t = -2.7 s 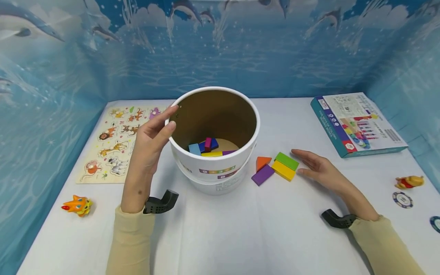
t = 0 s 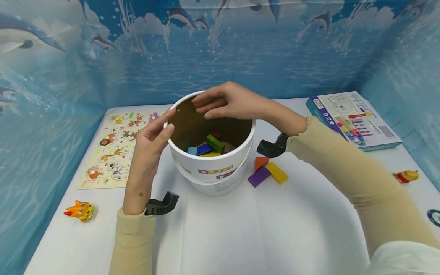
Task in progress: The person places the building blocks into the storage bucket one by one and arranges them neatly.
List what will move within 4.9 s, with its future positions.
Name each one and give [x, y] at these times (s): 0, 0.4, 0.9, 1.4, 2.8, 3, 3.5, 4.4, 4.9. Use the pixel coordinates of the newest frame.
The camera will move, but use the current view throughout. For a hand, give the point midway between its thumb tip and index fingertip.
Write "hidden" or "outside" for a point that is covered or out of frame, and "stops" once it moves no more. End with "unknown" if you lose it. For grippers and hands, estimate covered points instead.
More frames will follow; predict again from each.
yellow rectangular block: [276, 173] [276, 173] [276, 172] [275, 170] [202, 118] [200, 143] hidden hidden hidden
orange triangular block: [260, 162] [260, 162] [260, 162] [260, 162] [260, 162] [260, 162] [260, 162] [256, 161] [267, 147]
right hand: [209, 110] [281, 122] [282, 172] [280, 170] [208, 117] [205, 118] [264, 100] [261, 161] [271, 143]

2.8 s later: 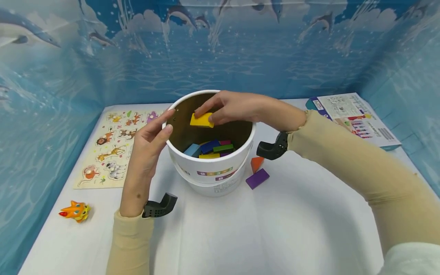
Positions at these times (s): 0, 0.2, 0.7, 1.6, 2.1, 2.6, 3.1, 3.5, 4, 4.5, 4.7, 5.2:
yellow rectangular block: [202, 120] [199, 145] hidden hidden hidden hidden hidden hidden hidden hidden hidden hidden
orange triangular block: [256, 163] [256, 163] [256, 163] [256, 163] [267, 149] [245, 100] [190, 140] hidden hidden hidden hidden hidden
purple rectangular block: [258, 179] [258, 179] [258, 179] [258, 179] [258, 179] [258, 179] [258, 179] [258, 179] [258, 179] [256, 180] [258, 179] [272, 149]
right hand: [208, 118] [205, 119] [265, 102] [260, 162] [271, 144] [250, 95] [209, 112] [207, 111] [276, 129] [265, 178] [266, 178] [281, 141]

